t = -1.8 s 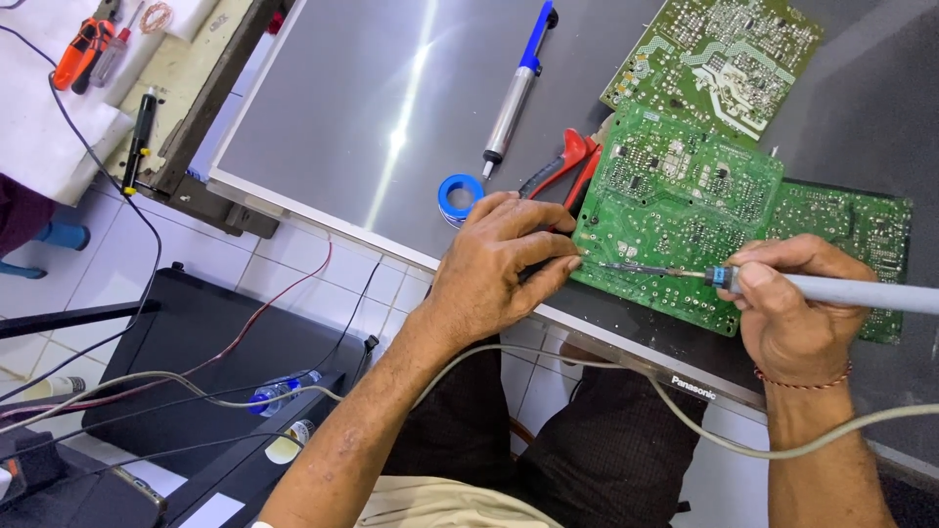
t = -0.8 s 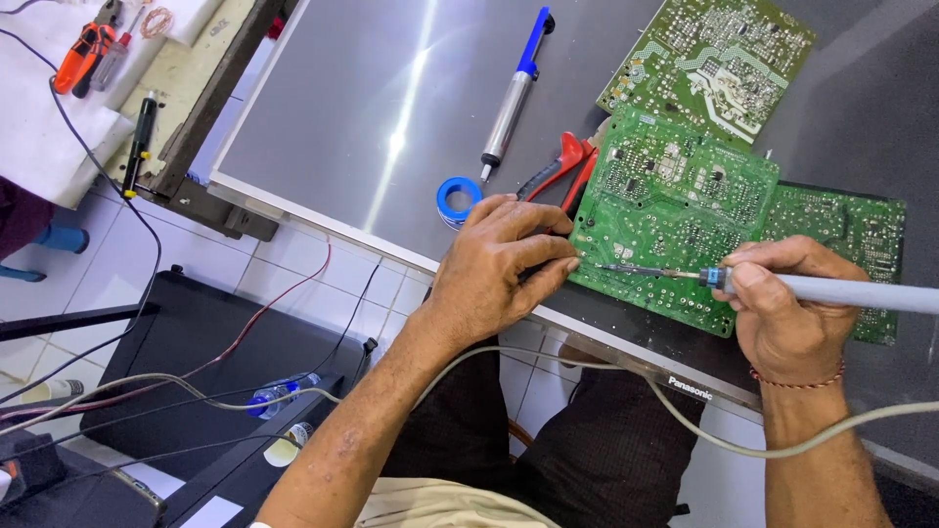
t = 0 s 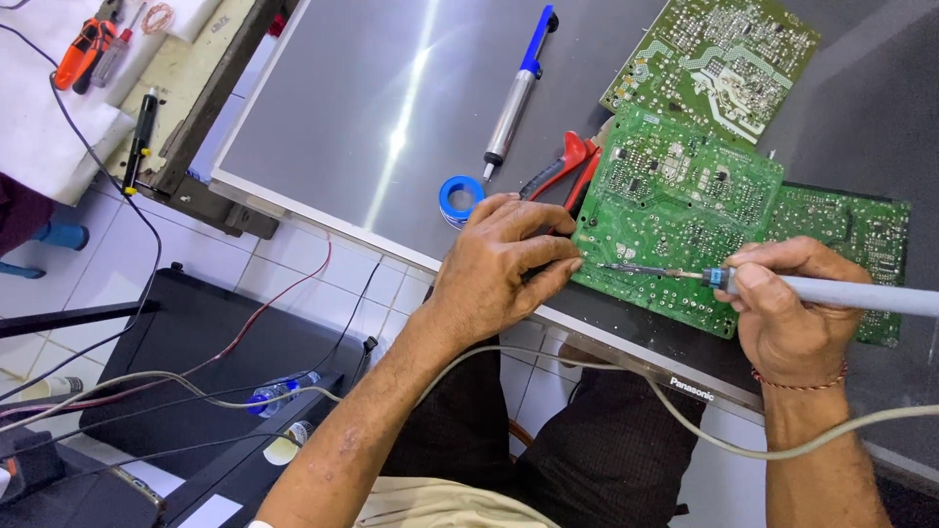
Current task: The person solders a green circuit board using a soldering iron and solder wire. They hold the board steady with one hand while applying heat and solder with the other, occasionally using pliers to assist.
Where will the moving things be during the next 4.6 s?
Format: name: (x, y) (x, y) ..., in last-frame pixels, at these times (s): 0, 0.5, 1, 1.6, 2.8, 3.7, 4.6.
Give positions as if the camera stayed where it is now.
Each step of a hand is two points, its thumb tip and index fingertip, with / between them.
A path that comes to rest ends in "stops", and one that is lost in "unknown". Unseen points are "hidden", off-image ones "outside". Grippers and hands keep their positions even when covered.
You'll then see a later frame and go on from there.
grey soldering iron: (786, 286) (785, 285) (784, 287) (784, 287) (784, 287) (769, 298) (770, 296)
thin solder wire strand: (588, 261) (589, 260) (587, 262) (589, 262) (568, 252) (578, 269) (580, 271)
left hand: (581, 264)/(577, 257) (581, 263)/(579, 255) (581, 263)/(579, 256) (581, 265)/(579, 256) (560, 257)/(556, 262) (571, 268)/(571, 265) (571, 272)/(571, 267)

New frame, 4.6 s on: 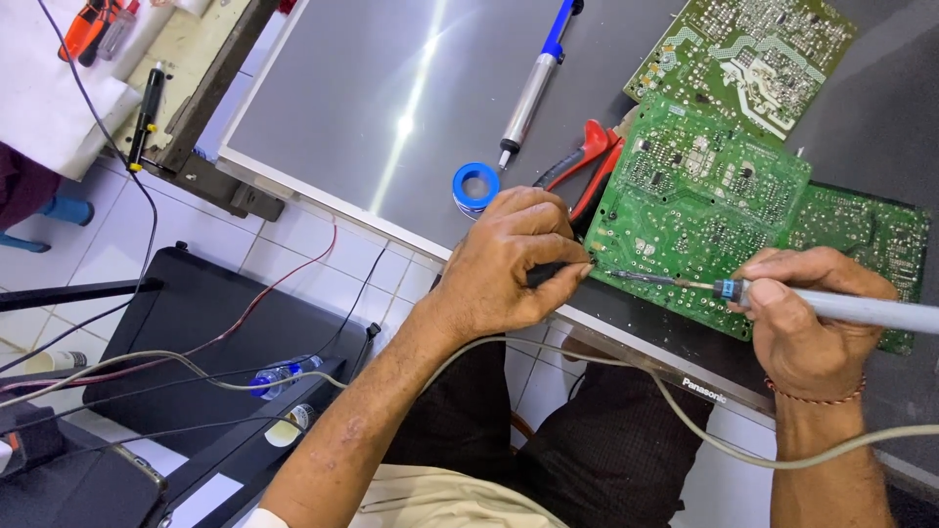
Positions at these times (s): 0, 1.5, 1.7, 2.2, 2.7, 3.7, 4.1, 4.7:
left hand: (588, 266)/(587, 261) (600, 272)/(592, 266) stops

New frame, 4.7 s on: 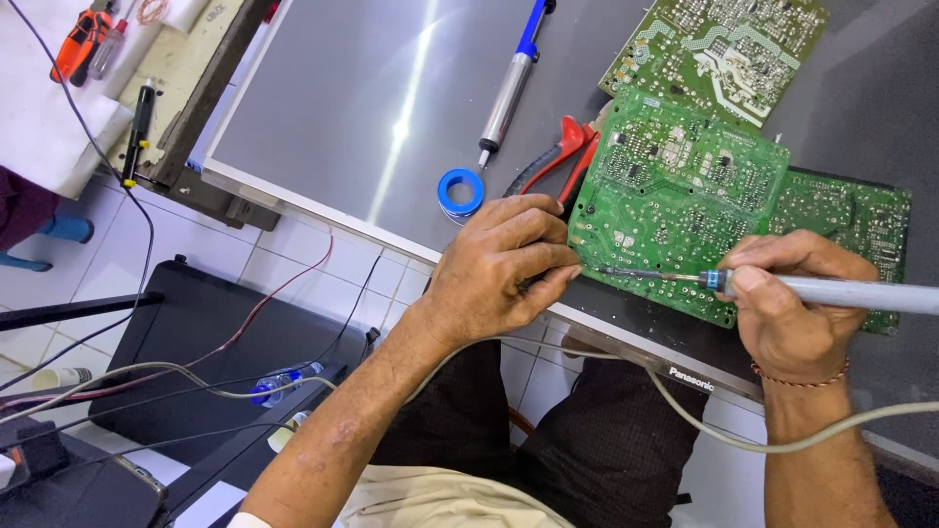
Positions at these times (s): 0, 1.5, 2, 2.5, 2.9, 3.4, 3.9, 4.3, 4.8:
grey soldering iron: (781, 287) (802, 282) (803, 289) (799, 288) (797, 287) (799, 287) (800, 287) (798, 292) (795, 292)
thin solder wire strand: (585, 267) (567, 217) (594, 256) (595, 259) (597, 259) (599, 260) (595, 258) (596, 271) (596, 271)
left hand: (581, 268)/(577, 259) (544, 225)/(559, 206) (582, 252)/(586, 246) (586, 255)/(586, 245) (588, 255)/(588, 246) (589, 256)/(589, 247) (587, 253)/(588, 243) (587, 263)/(588, 257) (587, 263)/(587, 257)
right hand: (742, 272)/(740, 267) (773, 265)/(771, 260) (773, 272)/(771, 261) (763, 269)/(764, 262) (761, 269)/(762, 265) (762, 269)/(763, 263) (764, 271)/(767, 264) (765, 277)/(766, 268) (759, 277)/(758, 268)

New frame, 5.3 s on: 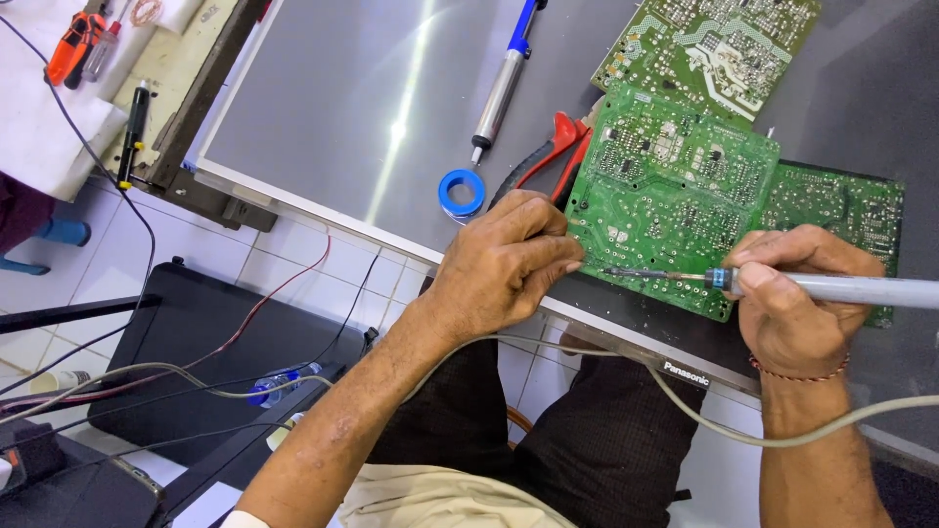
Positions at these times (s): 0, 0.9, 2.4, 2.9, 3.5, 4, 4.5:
grey soldering iron: (785, 285) (801, 286) (801, 288) (803, 289) (805, 289) (806, 289) (814, 289)
thin solder wire strand: (588, 265) (589, 271) (599, 284) stops
blue solder spool: (461, 192) (465, 200) (463, 212) stops
left hand: (580, 259)/(579, 250) (572, 266)/(579, 254) (587, 286)/(585, 275) (589, 286)/(583, 275) (589, 284)/(585, 270) (590, 284)/(588, 273) (585, 279)/(578, 269)
right hand: (749, 270)/(748, 260) (768, 275)/(769, 265) (756, 272)/(754, 268) (757, 272)/(751, 268) (755, 273)/(754, 268) (758, 271)/(757, 267) (767, 273)/(767, 268)

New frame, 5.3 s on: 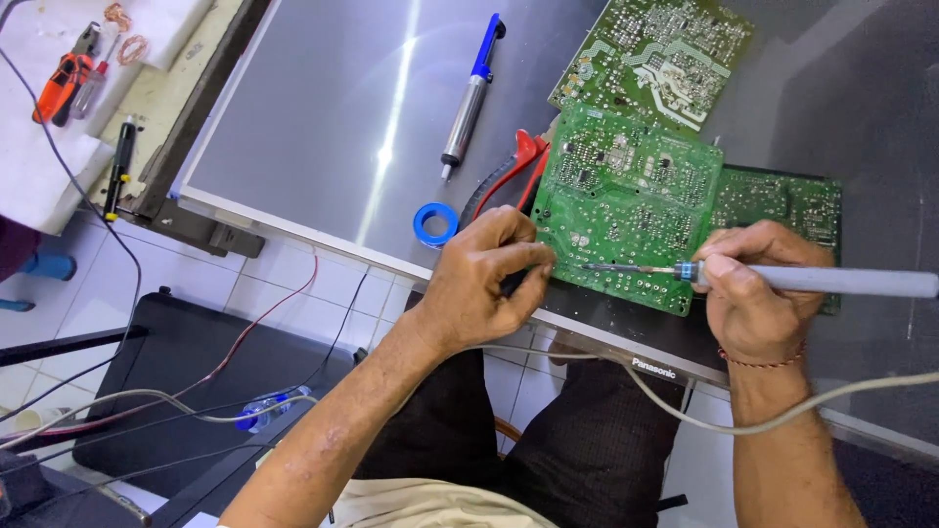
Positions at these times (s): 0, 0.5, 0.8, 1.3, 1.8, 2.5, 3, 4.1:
left hand: (542, 264)/(551, 262) (552, 262)/(557, 263) (554, 263)/(561, 268) (555, 264)/(559, 260) (554, 265)/(559, 261) (556, 266)/(558, 258) (549, 257)/(554, 248) (547, 252)/(552, 239)

